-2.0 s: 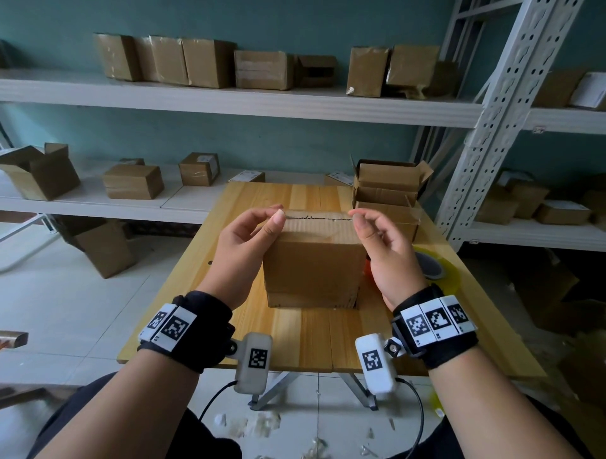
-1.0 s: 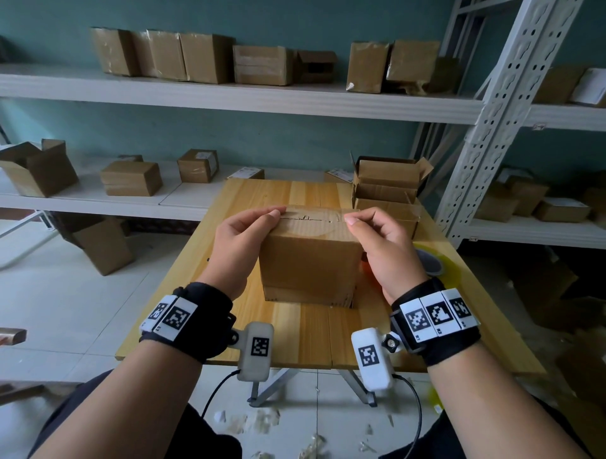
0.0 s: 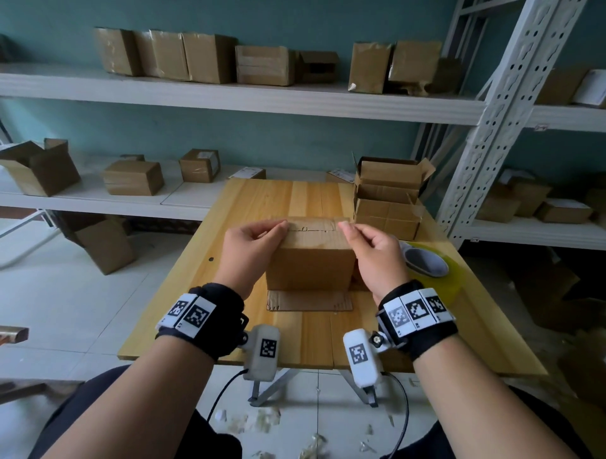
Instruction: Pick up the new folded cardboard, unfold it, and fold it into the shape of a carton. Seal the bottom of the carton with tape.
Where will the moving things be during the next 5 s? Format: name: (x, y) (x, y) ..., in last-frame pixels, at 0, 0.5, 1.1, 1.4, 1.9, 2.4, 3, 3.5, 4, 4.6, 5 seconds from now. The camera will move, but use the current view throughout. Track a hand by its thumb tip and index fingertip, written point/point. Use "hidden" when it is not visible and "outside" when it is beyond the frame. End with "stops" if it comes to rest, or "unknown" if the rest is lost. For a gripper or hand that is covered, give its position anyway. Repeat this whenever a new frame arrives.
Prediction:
small brown cardboard carton: (311, 259) (304, 257) (308, 230) stops
orange tape dispenser with tape roll: (426, 267) (426, 267) (426, 267) (399, 273) (399, 267) (372, 265) (360, 263) (357, 270) (357, 273) (353, 272) (348, 274)
left hand: (283, 218)/(286, 221) (292, 226)/(286, 214) (331, 238)/(336, 244) (340, 251)/(348, 262) (327, 247)/(335, 256) (317, 226)/(334, 250) (316, 233)/(324, 243) (315, 234)/(325, 240) (314, 243)/(319, 239) (311, 242)/(317, 240) (310, 241)/(313, 244)
right hand: (348, 221)/(343, 220) (334, 227)/(332, 209) (401, 216)/(401, 206) (379, 250)/(398, 239) (390, 257)/(402, 244) (362, 242)/(372, 232) (351, 247)/(358, 234) (350, 257)/(354, 241) (349, 260)/(352, 241) (349, 263)/(349, 241) (342, 265)/(346, 246)

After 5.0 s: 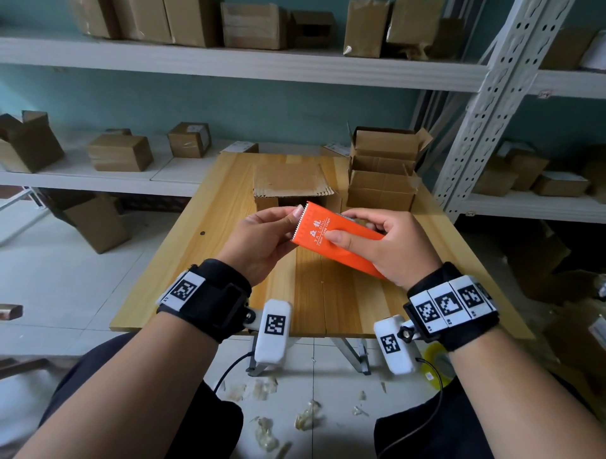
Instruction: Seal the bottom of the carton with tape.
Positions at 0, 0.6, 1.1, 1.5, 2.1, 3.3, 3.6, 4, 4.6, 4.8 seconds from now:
orange tape dispenser with tape roll: (339, 239) (342, 243) (368, 249) (379, 253) (393, 253) (387, 230) (390, 230) (422, 235) stops
strip of clear tape: hidden hidden (293, 219) (294, 222) (293, 221) (341, 220) (345, 218) (308, 198) (221, 148) (213, 142)
left hand: (302, 212)/(306, 215) (293, 213)/(300, 216) (259, 203)/(263, 204) (255, 207)/(259, 208) (236, 199)/(240, 201) (327, 215)/(329, 220) (326, 215)/(331, 220) (275, 171)/(280, 187) (193, 149)/(204, 148) (191, 147)/(199, 144)
right hand: (335, 234)/(339, 217) (335, 241)/(340, 224) (362, 249)/(363, 229) (373, 257)/(373, 232) (390, 254)/(389, 232) (373, 216)/(390, 203) (376, 219)/(395, 204) (408, 221)/(421, 228) (368, 166)/(386, 163) (321, 146)/(350, 156)

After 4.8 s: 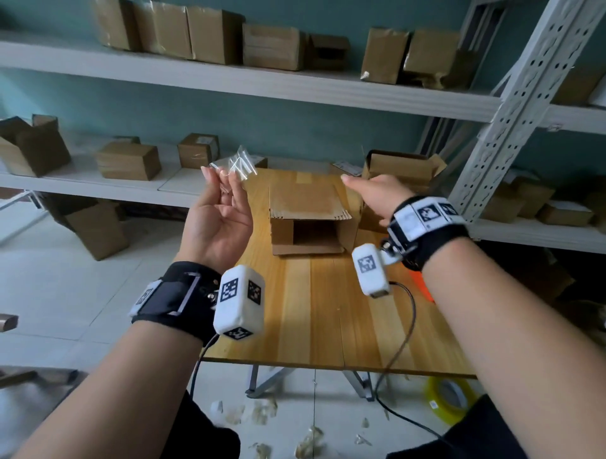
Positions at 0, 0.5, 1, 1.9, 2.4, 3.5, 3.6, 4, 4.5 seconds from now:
small brown cardboard carton: (309, 216) (317, 219) (312, 246) (326, 251) stops
strip of clear tape: (237, 163) (236, 163) (217, 152) (258, 193) (291, 227) (333, 160) (333, 166) (326, 169) (302, 169)
left hand: (215, 168)/(222, 164) (221, 169)/(228, 168) (221, 164)/(240, 161) unknown
right hand: (342, 171)/(368, 180) (346, 206)/(351, 227) (351, 262)/(362, 221) (392, 173)/(380, 170) (339, 215)/(327, 208) (394, 174)/(390, 184) (389, 182)/(388, 191) (380, 185)/(381, 194) (343, 172)/(348, 178)

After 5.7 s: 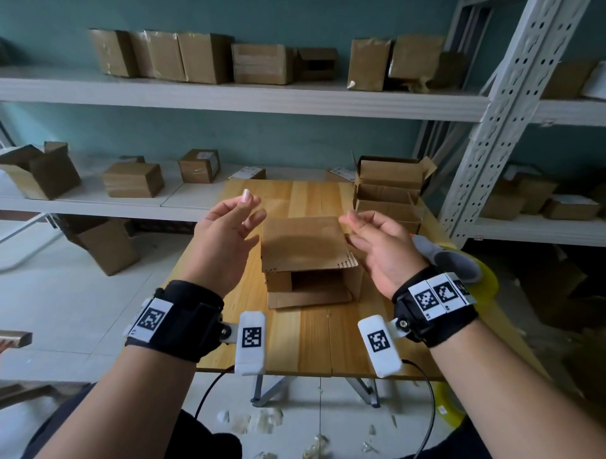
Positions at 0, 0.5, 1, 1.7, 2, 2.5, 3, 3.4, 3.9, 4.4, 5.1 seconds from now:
small brown cardboard carton: (308, 260) (306, 256) (309, 263) (316, 242) (322, 247) (309, 265) (311, 273) (317, 273) (304, 269) (300, 271) (309, 274)
strip of clear tape: (298, 203) (227, 166) (159, 176) (162, 181) (153, 179) (153, 159) (253, 175) (265, 187) (259, 187) (281, 220) (289, 238)
left hand: (252, 195)/(250, 199) (211, 155)/(216, 150) (144, 174)/(156, 168) (148, 176)/(151, 178) (145, 176)/(147, 176) (146, 161)/(152, 157) (249, 170)/(261, 168) (257, 181)/(270, 174) (252, 177)/(262, 175) (235, 197)/(241, 206) (239, 224)/(241, 225)
right hand: (348, 215)/(347, 219) (318, 232)/(339, 214) (320, 244)/(349, 233) (325, 252)/(349, 208) (341, 216)/(356, 228) (327, 233)/(325, 232) (311, 244)/(304, 232) (320, 229)/(317, 238) (341, 217)/(320, 225) (339, 219)/(319, 225) (339, 222)/(335, 245)

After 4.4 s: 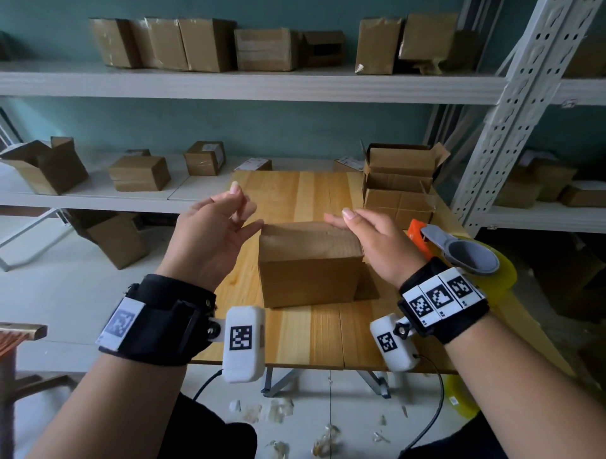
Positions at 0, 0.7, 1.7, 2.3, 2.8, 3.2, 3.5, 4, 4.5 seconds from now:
strip of clear tape: (289, 210) (298, 228) (303, 228) (300, 233) (303, 233) (306, 237) (308, 240) stops
left hand: (242, 188)/(248, 197) (246, 215)/(248, 217) (258, 211)/(257, 210) (245, 211)/(243, 219) (249, 213)/(252, 226) (255, 222)/(256, 237) (254, 228)/(258, 243) (259, 230)/(265, 241) (261, 234)/(266, 246)
right hand: (349, 208)/(328, 215) (349, 211)/(345, 235) (334, 207)/(339, 234) (335, 217)/(367, 235) (338, 219)/(373, 236) (339, 218)/(369, 234) (339, 224)/(365, 235) (346, 220)/(370, 231) (344, 222)/(364, 233)

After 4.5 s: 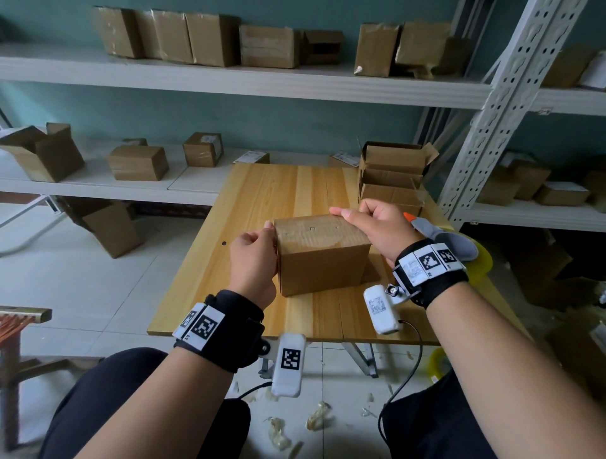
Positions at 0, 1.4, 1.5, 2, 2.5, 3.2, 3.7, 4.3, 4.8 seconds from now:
small brown cardboard carton: (322, 254) (324, 252) (324, 252) (323, 251) (339, 244) (335, 235) (331, 233) (329, 241) (327, 236)
strip of clear tape: (315, 229) (322, 228) (323, 228) (323, 228) (338, 222) (335, 214) (331, 223) (329, 221) (327, 219)
left hand: (269, 222)/(273, 234) (272, 218)/(282, 231) (272, 216)/(282, 229) (276, 218)/(287, 218) (293, 237)/(291, 219) (302, 199)/(294, 207) (314, 205)/(296, 202) (298, 201)/(308, 223) (321, 206)/(308, 213)
right hand: (345, 213)/(363, 223) (364, 202)/(351, 222) (360, 206)/(350, 229) (362, 207)/(348, 233) (378, 216)/(376, 213) (376, 194)/(369, 237) (351, 206)/(366, 211) (363, 204)/(365, 218) (330, 210)/(364, 213)

